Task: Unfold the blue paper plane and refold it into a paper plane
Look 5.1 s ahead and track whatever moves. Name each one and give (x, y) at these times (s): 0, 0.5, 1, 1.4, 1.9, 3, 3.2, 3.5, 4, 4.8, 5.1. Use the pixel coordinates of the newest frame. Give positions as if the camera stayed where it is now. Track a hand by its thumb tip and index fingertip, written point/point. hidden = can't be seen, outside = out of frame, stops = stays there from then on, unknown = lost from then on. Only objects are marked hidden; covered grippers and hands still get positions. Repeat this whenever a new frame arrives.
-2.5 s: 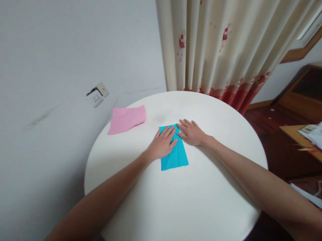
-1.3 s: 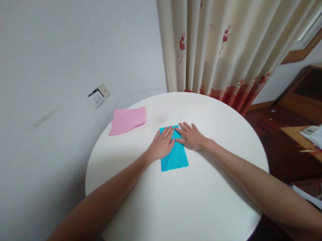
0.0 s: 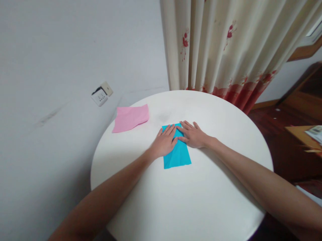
right hand: (178, 138)/(177, 126) (178, 135)/(179, 124) (179, 134)/(178, 125) stops

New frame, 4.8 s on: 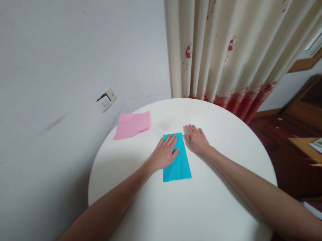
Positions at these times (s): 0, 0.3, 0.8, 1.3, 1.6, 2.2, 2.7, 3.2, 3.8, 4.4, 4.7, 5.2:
left hand: (179, 149)/(178, 137) (177, 148)/(178, 137) (183, 155)/(178, 138) (184, 161)/(180, 142) (184, 158)/(181, 141) (176, 146)/(177, 137) (166, 140)/(168, 132) (165, 138)/(166, 129) (164, 138)/(166, 127) (170, 135)/(173, 129) (171, 135)/(174, 133) (177, 143)/(177, 134)
right hand: (184, 135)/(184, 127) (179, 143)/(177, 133) (188, 174)/(179, 140) (182, 145)/(179, 135) (182, 139)/(180, 130) (178, 146)/(179, 135) (174, 153)/(174, 138) (173, 153)/(173, 138) (178, 144)/(177, 147) (176, 141)/(174, 128) (176, 139)/(172, 136) (186, 131)/(185, 136)

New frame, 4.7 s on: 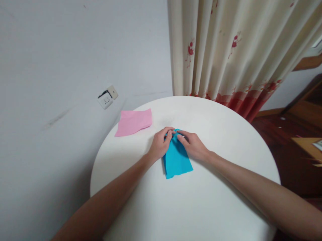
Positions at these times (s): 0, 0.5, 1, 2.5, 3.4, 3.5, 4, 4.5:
left hand: (172, 132)/(176, 130) (178, 141)/(178, 131) (180, 147)/(181, 136) (178, 144)/(179, 133) (178, 144)/(178, 133) (178, 144)/(178, 133) (182, 149)/(184, 138) (182, 149)/(184, 138)
right hand: (178, 136)/(174, 133) (187, 128)/(187, 134) (190, 133)/(187, 126) (179, 141)/(178, 131) (184, 137)/(184, 128) stops

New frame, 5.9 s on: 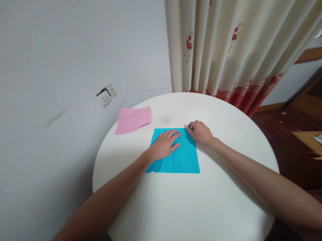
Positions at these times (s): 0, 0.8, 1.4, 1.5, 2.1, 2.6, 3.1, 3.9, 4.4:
left hand: (181, 145)/(182, 134) (182, 144)/(183, 132) (180, 143)/(179, 131) (179, 142)/(178, 131) (170, 135)/(173, 128) (178, 141)/(176, 129) (178, 142)/(180, 131) (177, 139)/(171, 126) (179, 143)/(181, 133)
right hand: (189, 128)/(189, 128) (188, 129)/(189, 129) (187, 128)/(185, 123) (185, 129)/(182, 122) (177, 143)/(171, 135) (178, 140)/(176, 130) (188, 130)/(187, 124) (180, 136)/(180, 126) (181, 137)/(183, 124)

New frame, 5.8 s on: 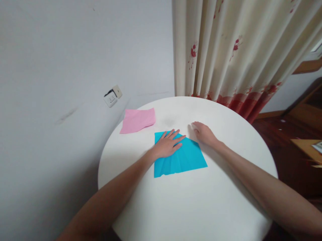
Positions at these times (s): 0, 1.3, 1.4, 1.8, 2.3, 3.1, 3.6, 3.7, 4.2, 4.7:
left hand: (182, 145)/(185, 137) (182, 145)/(182, 133) (181, 144)/(181, 132) (177, 138)/(173, 129) (182, 144)/(184, 134) stops
right hand: (196, 129)/(193, 124) (183, 138)/(182, 129) stops

